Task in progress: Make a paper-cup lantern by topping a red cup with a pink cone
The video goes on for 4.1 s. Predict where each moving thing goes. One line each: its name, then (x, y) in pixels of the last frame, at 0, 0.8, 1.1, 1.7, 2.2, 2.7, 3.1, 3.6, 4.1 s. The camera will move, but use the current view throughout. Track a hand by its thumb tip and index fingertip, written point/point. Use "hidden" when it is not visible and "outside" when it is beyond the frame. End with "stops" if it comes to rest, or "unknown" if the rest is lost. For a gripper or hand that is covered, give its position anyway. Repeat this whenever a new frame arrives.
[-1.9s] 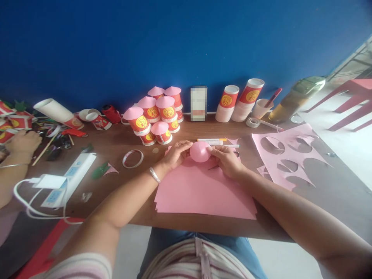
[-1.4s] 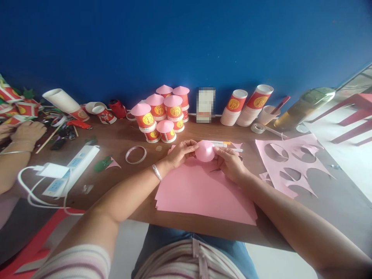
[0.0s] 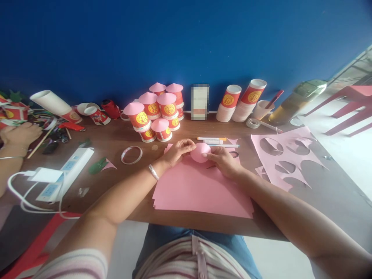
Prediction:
pink paper cone: (201, 152) (198, 145) (172, 146) (159, 151) (154, 153) stops
left hand: (197, 146)/(192, 149) (192, 140)/(188, 144) (166, 141)/(164, 146) (154, 150)/(151, 150) (146, 155)/(143, 152) (154, 158)/(160, 153) (159, 154)/(163, 154) (193, 166)/(201, 153) (200, 164)/(203, 150)
right hand: (201, 155)/(199, 156) (211, 142)/(206, 154) (201, 150)/(201, 158) (199, 156)/(199, 161) (199, 156)/(197, 160) (199, 161)/(197, 164) (195, 166)/(194, 169) (196, 166)/(193, 167) (215, 134)/(209, 134)

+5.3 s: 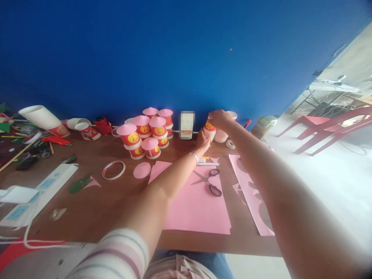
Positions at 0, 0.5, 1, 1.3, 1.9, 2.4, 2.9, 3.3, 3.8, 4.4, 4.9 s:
red paper cup with gold emblem: (210, 124) (214, 115) (185, 172) (178, 176) (179, 172) (183, 181) stops
white marker with teal end: (209, 164) (209, 164) (209, 164) (209, 164) (209, 164) (209, 164) (185, 165) (186, 165) (189, 164) (194, 156) (194, 158)
small teal marker cap: (195, 164) (195, 164) (195, 164) (195, 164) (195, 164) (195, 164) (178, 164) (177, 166) (178, 165) (182, 164) (184, 164)
left hand: (212, 134)/(204, 126) (211, 135)/(206, 128) (174, 147)/(183, 150) (183, 186)/(189, 161) (184, 180)/(186, 164) (173, 161)/(183, 163) (183, 167)/(185, 163) (184, 167)/(185, 166) (181, 163)/(185, 165) (182, 166)/(184, 164) (178, 162)/(181, 159)
right hand: (208, 119)/(209, 118) (212, 109)/(214, 105) (186, 171)/(183, 161) (188, 161)/(185, 159) (204, 160)/(207, 165) (210, 166)/(209, 167) (189, 168)/(187, 168) (189, 167)/(189, 169) (190, 165)/(191, 168) (198, 157)/(197, 156) (198, 159)/(197, 158)

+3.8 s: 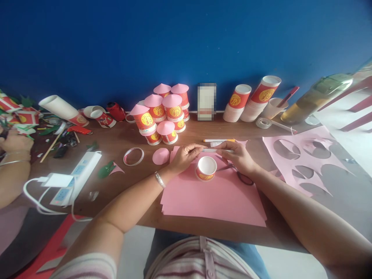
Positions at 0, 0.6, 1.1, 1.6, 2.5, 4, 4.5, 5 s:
red paper cup with gold emblem: (206, 168) (206, 168) (206, 168) (206, 165) (198, 153) stops
white marker with teal end: (218, 150) (224, 140) (224, 142) (230, 138) (215, 161) (218, 179) (211, 190) (216, 188)
left hand: (203, 148)/(206, 150) (203, 151)/(204, 148) (199, 147)/(202, 143) (210, 176)/(210, 162) (199, 150)/(206, 149) (197, 148)/(204, 146) (197, 150)/(200, 142) (199, 150)/(203, 145)
right hand: (215, 150)/(215, 153) (224, 140)/(221, 138) (224, 142)/(221, 141) (231, 136)/(232, 139) (223, 146)/(215, 159) (214, 175)/(205, 172) (205, 191)/(196, 187) (208, 184)/(203, 183)

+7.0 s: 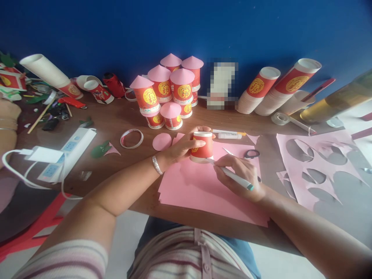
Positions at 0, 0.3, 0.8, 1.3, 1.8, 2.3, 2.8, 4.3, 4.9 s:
white marker with teal end: (232, 176) (232, 177) (234, 174) (230, 181) (229, 181) (228, 181) (229, 180) (231, 187) (229, 184)
left hand: (205, 142)/(210, 131) (205, 143)/(210, 131) (207, 144)/(212, 134) (209, 146)/(215, 138) (209, 146)/(216, 140) (209, 148)/(214, 141) (209, 147)/(216, 142) (208, 144)/(214, 139) (201, 141)/(212, 129)
right hand: (219, 164)/(217, 169) (218, 165)/(218, 172) (220, 164)/(219, 165) (219, 168)/(217, 174) (217, 167)/(217, 174) (216, 168)/(216, 174) (216, 167)/(216, 172) (220, 170)/(217, 179) (218, 170)/(214, 175)

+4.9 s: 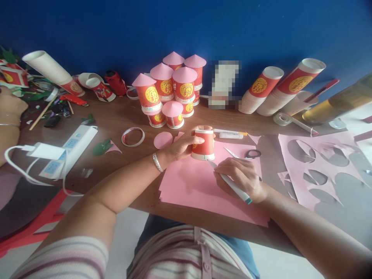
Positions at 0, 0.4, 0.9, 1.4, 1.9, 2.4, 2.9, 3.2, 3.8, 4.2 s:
left hand: (203, 140)/(214, 129) (203, 140)/(214, 127) (211, 144)/(213, 133) (206, 139)/(216, 131) (205, 141)/(217, 130) (205, 140)/(218, 131) (205, 140)/(216, 132) (205, 141)/(215, 132) (206, 141)/(218, 134) (206, 142)/(219, 134)
right hand: (220, 169)/(215, 174) (217, 170)/(212, 174) (212, 175)/(210, 177) (219, 167)/(217, 171) (220, 165)/(217, 170) (220, 165)/(217, 170) (219, 166)/(216, 170) stops

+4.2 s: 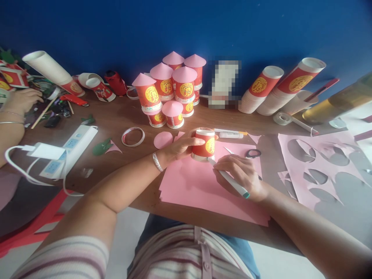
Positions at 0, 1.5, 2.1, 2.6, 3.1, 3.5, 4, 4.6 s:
right hand: (218, 167)/(214, 171) (216, 174)/(214, 178) (214, 178)/(211, 181) (219, 166)/(216, 170) (219, 167)/(213, 171) (219, 168)/(213, 171) (219, 168)/(213, 173) (219, 170)/(214, 175)

